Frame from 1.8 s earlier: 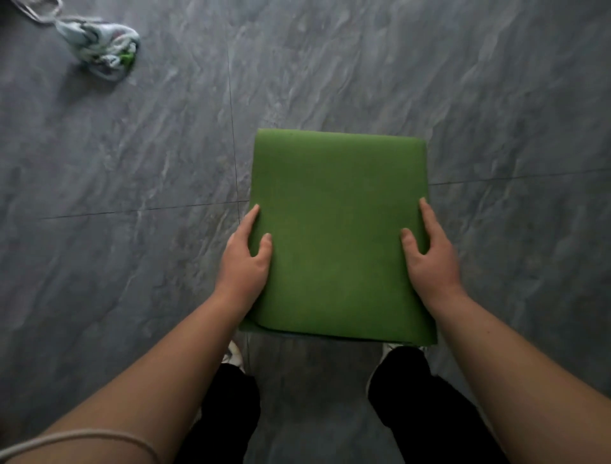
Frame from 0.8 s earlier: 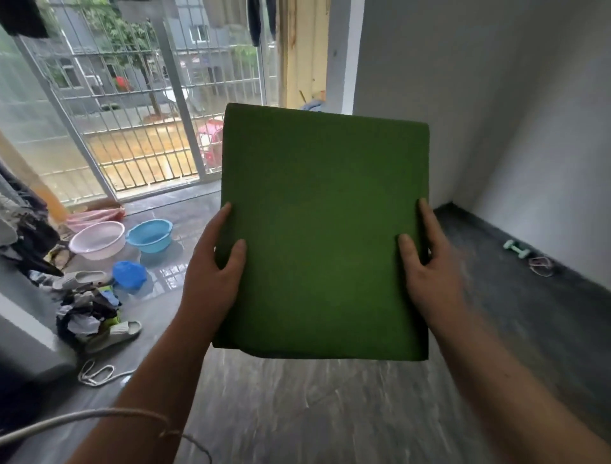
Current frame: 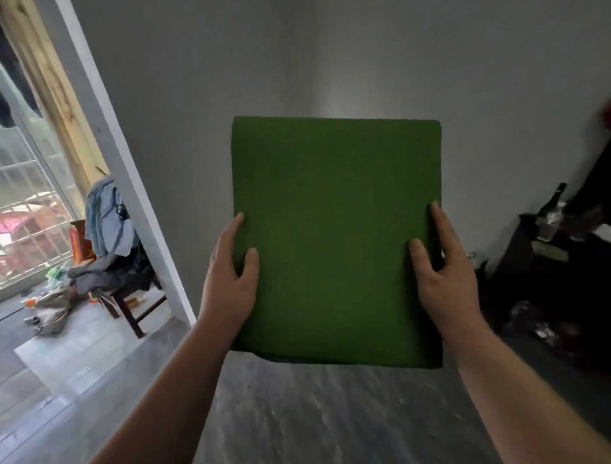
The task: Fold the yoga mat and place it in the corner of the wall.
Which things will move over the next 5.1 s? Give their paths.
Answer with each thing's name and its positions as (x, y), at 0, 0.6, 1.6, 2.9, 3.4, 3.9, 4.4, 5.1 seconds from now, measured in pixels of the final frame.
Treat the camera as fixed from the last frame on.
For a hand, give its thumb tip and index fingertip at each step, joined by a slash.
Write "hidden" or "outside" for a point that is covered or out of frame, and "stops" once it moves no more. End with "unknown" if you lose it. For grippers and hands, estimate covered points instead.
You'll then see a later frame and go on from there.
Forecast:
green folded yoga mat: (337, 242) (350, 161) (384, 115) (428, 145) (420, 209) (404, 266) (404, 271) (408, 277)
left hand: (253, 247)/(242, 212) (303, 169)/(298, 149) (355, 124)/(353, 111) (405, 149)/(405, 141) (402, 211)/(401, 205) (390, 266)/(388, 259) (389, 271)/(388, 264) (394, 275)/(391, 270)
right hand: (413, 241)/(437, 202) (394, 165)/(408, 143) (411, 123)/(421, 109) (446, 153)/(454, 146) (436, 215)/(442, 210) (418, 269)/(423, 266) (417, 276)/(422, 273) (422, 282)/(427, 278)

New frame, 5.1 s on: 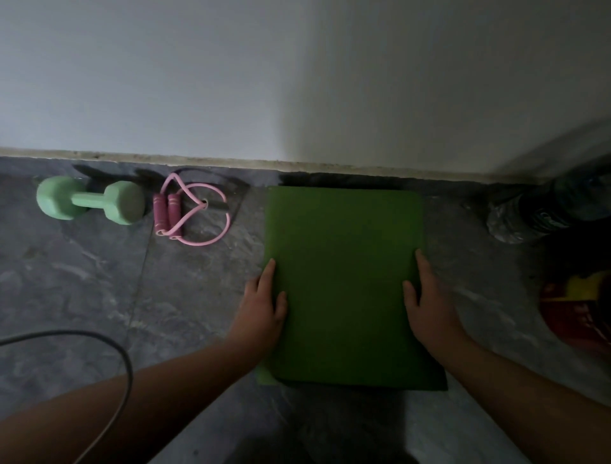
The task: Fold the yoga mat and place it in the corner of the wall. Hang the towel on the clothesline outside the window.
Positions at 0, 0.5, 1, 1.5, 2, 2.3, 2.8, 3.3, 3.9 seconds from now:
left hand: (285, 292)/(270, 258) (323, 261)/(316, 217) (331, 250)/(322, 213) (319, 358)/(310, 308) (313, 345)/(300, 301) (174, 360)/(167, 258) unknown
right hand: (405, 283)/(420, 252) (375, 260)/(393, 218) (366, 255)/(384, 221) (379, 344)/(393, 303) (387, 338)/(397, 296) (537, 376)/(525, 212) unknown

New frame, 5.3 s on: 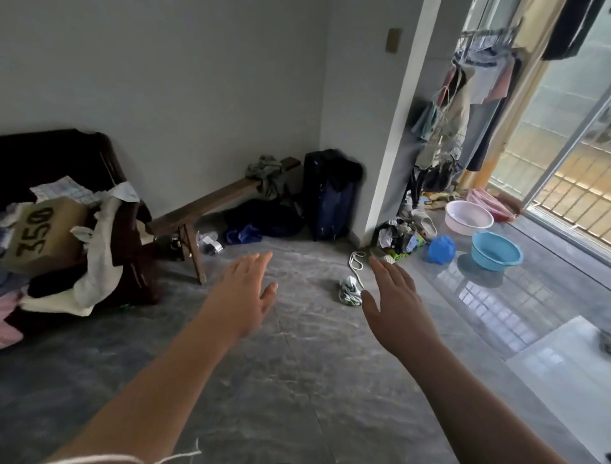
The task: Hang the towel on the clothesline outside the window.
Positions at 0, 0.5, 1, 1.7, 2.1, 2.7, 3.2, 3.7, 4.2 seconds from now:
light blue cartoon-print towel: (350, 292) (350, 292) (350, 292) (350, 292) (350, 292) (352, 284) (390, 224) (440, 154) (465, 149)
left hand: (274, 282)/(265, 251) (307, 185)/(303, 171) (334, 158)/(333, 149) (368, 183)/(373, 179) (355, 252)/(362, 246) (350, 274)/(354, 274) (381, 208)/(390, 207) (448, 125)/(458, 118) (490, 115)/(495, 113)
right hand: (365, 291)/(374, 256) (361, 199)/(370, 180) (370, 169)/(376, 156) (391, 200)/(404, 197) (368, 262)/(377, 258) (358, 286)/(357, 286) (394, 226)/(395, 225) (450, 148)/(451, 149) (487, 127)/(506, 112)

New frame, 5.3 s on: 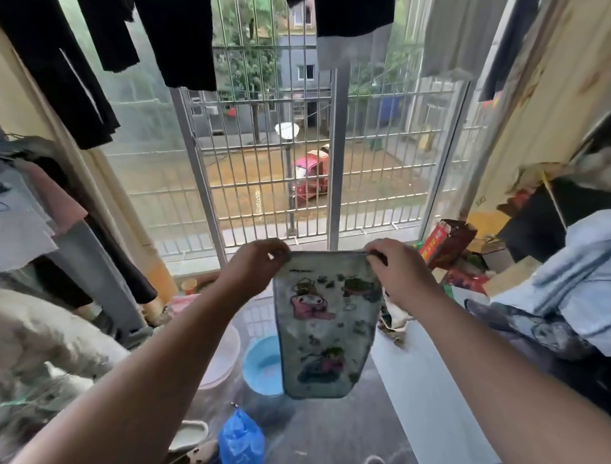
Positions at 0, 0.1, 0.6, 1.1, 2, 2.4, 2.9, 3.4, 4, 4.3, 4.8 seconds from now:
light blue cartoon-print towel: (325, 320) (337, 294) (333, 206) (309, 167) (286, 130) (275, 127) (260, 118) (261, 97) (264, 106) (263, 113) (264, 119)
left hand: (287, 255)/(292, 258) (300, 227)/(303, 231) (302, 163)/(304, 165) (284, 132)/(287, 134) (265, 104)/(265, 104) (254, 102)/(255, 101) (243, 91)/(244, 90) (244, 75)/(245, 75) (253, 84)/(250, 76) (255, 95)/(256, 88) (256, 97)/(258, 96)
right hand: (369, 256)/(361, 250) (376, 231)/(368, 228) (362, 168)/(356, 170) (331, 135)/(328, 134) (300, 104)/(297, 103) (288, 99)/(285, 98) (275, 91)/(273, 90) (273, 75)/(272, 75) (271, 82)/(273, 77) (270, 95)/(271, 90) (268, 97)/(267, 93)

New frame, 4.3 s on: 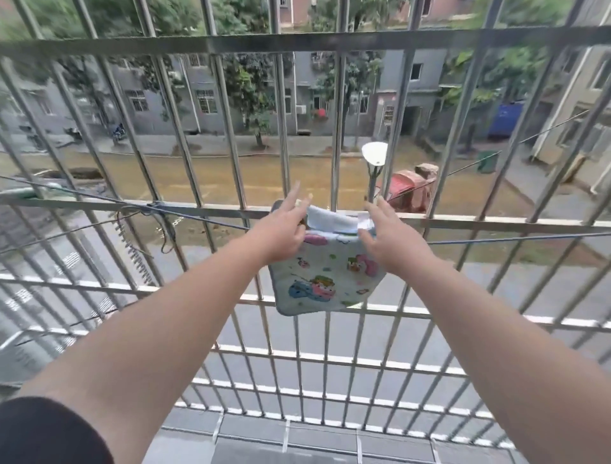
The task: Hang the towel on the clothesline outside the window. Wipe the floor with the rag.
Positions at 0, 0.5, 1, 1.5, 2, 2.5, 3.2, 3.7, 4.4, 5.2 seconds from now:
light blue cartoon-print towel: (325, 260) (323, 294) (333, 296) (337, 316) (337, 305) (348, 302) (348, 302) hidden hidden hidden
left hand: (301, 226)/(310, 193) (299, 248)/(307, 241) (266, 245)/(272, 245) (268, 250)/(278, 258) (267, 262)/(273, 259) (319, 289)/(327, 237) outside unknown
right hand: (360, 228)/(366, 202) (348, 252)/(349, 225) (390, 257)/(383, 258) (401, 257)/(395, 261) (414, 275)/(398, 273) (469, 326)/(480, 271) unknown

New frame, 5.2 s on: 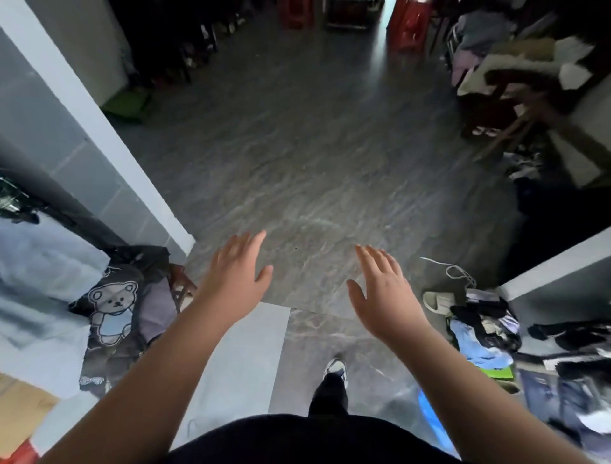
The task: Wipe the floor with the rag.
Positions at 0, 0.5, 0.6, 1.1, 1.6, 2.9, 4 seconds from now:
left hand: (267, 266)/(259, 237) (286, 159)/(278, 139) (278, 143)/(269, 128) (227, 68)/(216, 59) (211, 23)/(201, 13) outside outside
right hand: (352, 280)/(362, 244) (356, 155)/(362, 134) (342, 139)/(347, 119) (271, 51)/(275, 37) (246, 12)/(247, 2) outside outside

